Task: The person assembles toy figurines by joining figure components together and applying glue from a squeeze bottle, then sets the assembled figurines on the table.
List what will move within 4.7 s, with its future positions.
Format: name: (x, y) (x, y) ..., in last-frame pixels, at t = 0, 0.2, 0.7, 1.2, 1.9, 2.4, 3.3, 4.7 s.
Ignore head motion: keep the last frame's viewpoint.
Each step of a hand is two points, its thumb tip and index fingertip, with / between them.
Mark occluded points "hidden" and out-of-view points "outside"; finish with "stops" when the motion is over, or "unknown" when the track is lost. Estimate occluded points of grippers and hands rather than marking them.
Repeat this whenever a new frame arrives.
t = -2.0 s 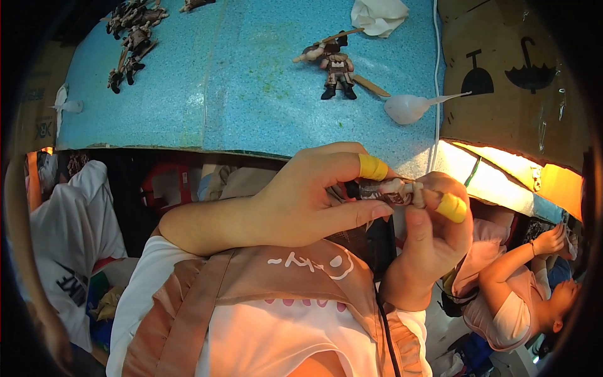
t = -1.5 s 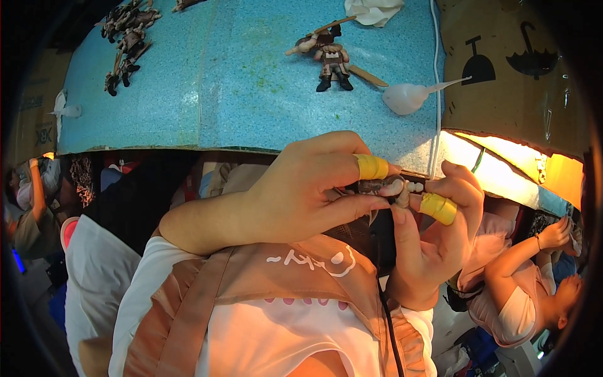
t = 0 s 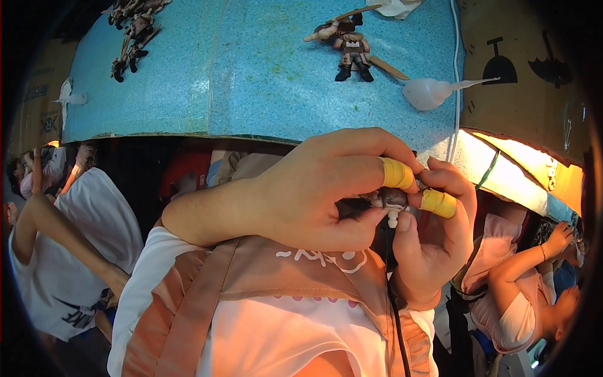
brown toy figurine with sword: (393, 200) (389, 192) (393, 175) (399, 183) (405, 187) (405, 196) (401, 200) (393, 198)
small beige figurine part: (393, 211) (389, 202) (406, 192) (416, 166) (414, 168) (431, 190) (398, 236) (388, 224)
left hand: (372, 212)/(409, 187) (368, 201)/(404, 178) (375, 199)/(410, 165) (387, 234)/(412, 151) (382, 244)/(403, 157) (381, 232)/(427, 173) (374, 247)/(404, 86) (373, 219)/(426, 139)
right hand: (396, 213)/(416, 197) (394, 204)/(414, 189) (393, 220)/(439, 189) (376, 220)/(425, 164) (380, 237)/(426, 163) (404, 229)/(425, 173) (390, 235)/(414, 195) (391, 222)/(416, 182)

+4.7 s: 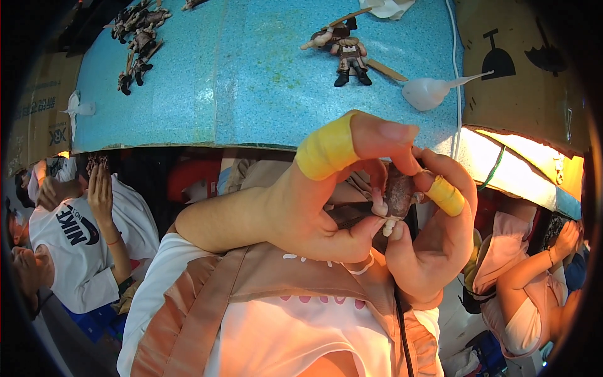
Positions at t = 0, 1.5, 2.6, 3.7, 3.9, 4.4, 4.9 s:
brown toy figurine with sword: (398, 195) (393, 170) hidden hidden hidden hidden hidden
brown toy figurine with sword: hidden hidden outside (370, 118) (415, 166) (402, 164) (392, 152)
translucent glue squeeze bottle: (427, 92) (427, 92) (436, 105) (471, 158) (477, 181) (484, 271) (435, 299)
small beige figurine part: (392, 220) (380, 163) hidden hidden hidden hidden hidden
left hand: (377, 216)/(419, 126) (379, 181)/(380, 90) outside (336, 88)/(358, 56) (396, 139)/(383, 75) (403, 197)/(425, 148) (395, 183)/(404, 139)
right hand: (396, 219)/(419, 176) (393, 196)/(415, 182) (420, 108)/(436, 99) (465, 188)/(471, 128) (476, 212)/(472, 139) (484, 308)/(522, 266) (438, 319)/(459, 314)

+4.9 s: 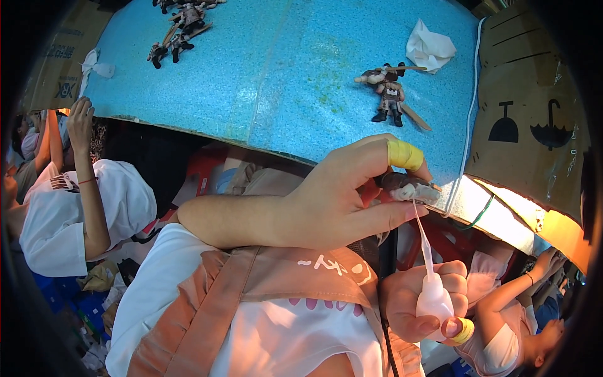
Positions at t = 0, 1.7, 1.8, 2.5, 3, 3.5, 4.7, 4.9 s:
brown toy figurine with sword: (405, 186) (404, 182) (404, 182) (373, 159) (364, 135) (329, 130) (394, 184) (413, 204)
translucent glue squeeze bottle: (434, 302) (437, 293) (437, 293) (445, 151) (448, 140) stops
small beige figurine part: hidden hidden hidden hidden hidden hidden (496, 213) (463, 216)
left hand: (402, 211)/(418, 178) (398, 203)/(409, 169) (399, 204)/(410, 168) (371, 184)/(380, 140) (367, 151)/(371, 115) (335, 144)/(334, 110) (386, 200)/(398, 168) (401, 223)/(420, 192)
right hand: (430, 321)/(445, 319) (433, 318)/(448, 315) (431, 315)/(447, 312) (426, 156)/(445, 148) (514, 175)/(524, 176) (551, 93)/(548, 87) (489, 204)/(504, 200) (445, 226)/(468, 216)

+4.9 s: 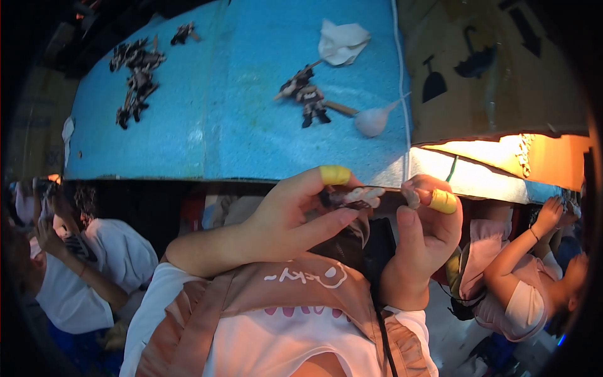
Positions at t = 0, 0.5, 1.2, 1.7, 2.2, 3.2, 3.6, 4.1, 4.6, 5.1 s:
brown toy figurine with sword: (354, 198) (358, 196) (361, 199) (357, 203) (350, 206) (364, 201) (366, 202) (364, 196) (348, 202) (320, 176)
small beige figurine part: (411, 195) (384, 193) (377, 200) (362, 213) (354, 214) (364, 184) (366, 185) (364, 193) (342, 198) (311, 170)
left hand: (347, 218)/(359, 185) (349, 216)/(356, 184) (349, 216)/(357, 185) (343, 223)/(357, 193) (340, 221)/(351, 191) (350, 245)/(361, 179) (350, 245)/(364, 176) (354, 216)/(351, 135) (341, 213)/(354, 143) (312, 179)/(318, 126)
right hand: (394, 210)/(416, 194) (375, 205)/(393, 192) (371, 209)/(389, 201) (369, 226)/(387, 211) (361, 214)/(371, 204) (357, 244)/(374, 174) (363, 246)/(377, 174) (365, 210)/(385, 184) (354, 214)/(366, 198) (377, 175)/(395, 139)

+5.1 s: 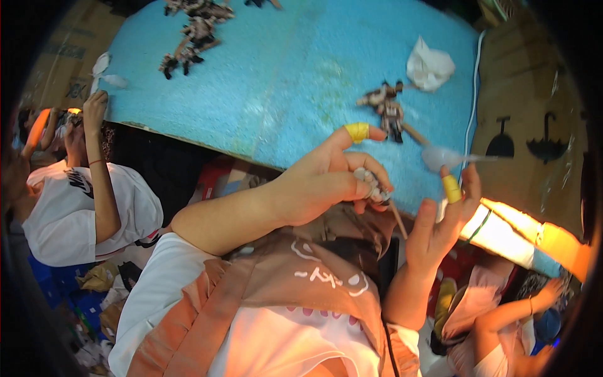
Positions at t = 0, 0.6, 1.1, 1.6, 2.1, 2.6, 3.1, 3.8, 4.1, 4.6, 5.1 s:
brown toy figurine with sword: (373, 188) outside hidden hidden hidden hidden hidden hidden hidden hidden hidden
brown toy figurine with sword: (380, 95) (380, 95) (370, 94) (414, 181) (418, 226) (404, 202) (403, 203) (402, 205) (402, 201) stops
translucent glue squeeze bottle: (441, 158) (440, 157) (444, 174) (472, 245) (465, 253) (439, 323) (431, 313) (433, 309) (440, 313) (440, 307) (437, 304)
left hand: (368, 189)/(383, 135) outside (374, 132)/(390, 99) (409, 189)/(422, 174) (408, 242)/(423, 208) (397, 223)/(419, 195) unknown
right hand: (424, 205)/(451, 175) (403, 179)/(429, 156) (417, 182)/(430, 177) (475, 264)/(478, 218) (471, 278)/(478, 219) (438, 352)/(461, 340) (433, 343)/(449, 328) (438, 339)/(447, 325) (443, 344)/(452, 331) (444, 339)/(454, 326) (435, 325)/(450, 317)

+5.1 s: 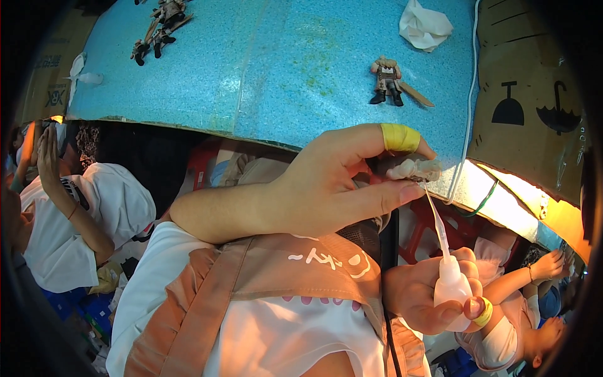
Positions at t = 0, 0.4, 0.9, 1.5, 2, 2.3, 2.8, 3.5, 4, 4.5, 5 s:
brown toy figurine with sword: (408, 170) (395, 153) (357, 126) (373, 153) (413, 183) (411, 194) (413, 192) (421, 194) (416, 199) (408, 206) (423, 191)
translucent glue squeeze bottle: (452, 290) (493, 204) (448, 132) stops
small beige figurine part: hidden hidden hidden hidden (469, 210) (441, 201) (436, 198) (432, 207) (420, 207) (403, 215) hidden
left hand: (400, 196)/(423, 157) (394, 187)/(416, 140) (363, 147)/(366, 107) (375, 176)/(381, 137) (402, 202)/(425, 169) (397, 212)/(419, 180) (398, 213)/(424, 180) (401, 208)/(433, 181) (403, 221)/(432, 182) (387, 206)/(433, 181) (413, 195)/(431, 177)
right hand: (449, 313)/(464, 303) (485, 220)/(483, 182) (457, 153)/(484, 153) (509, 131)/(510, 125) (462, 223)/(472, 193) (427, 211)/(444, 192) (421, 211)/(447, 202) (416, 215)/(440, 214) (411, 216)/(431, 222) (405, 216)/(426, 204) (395, 213)/(442, 181)

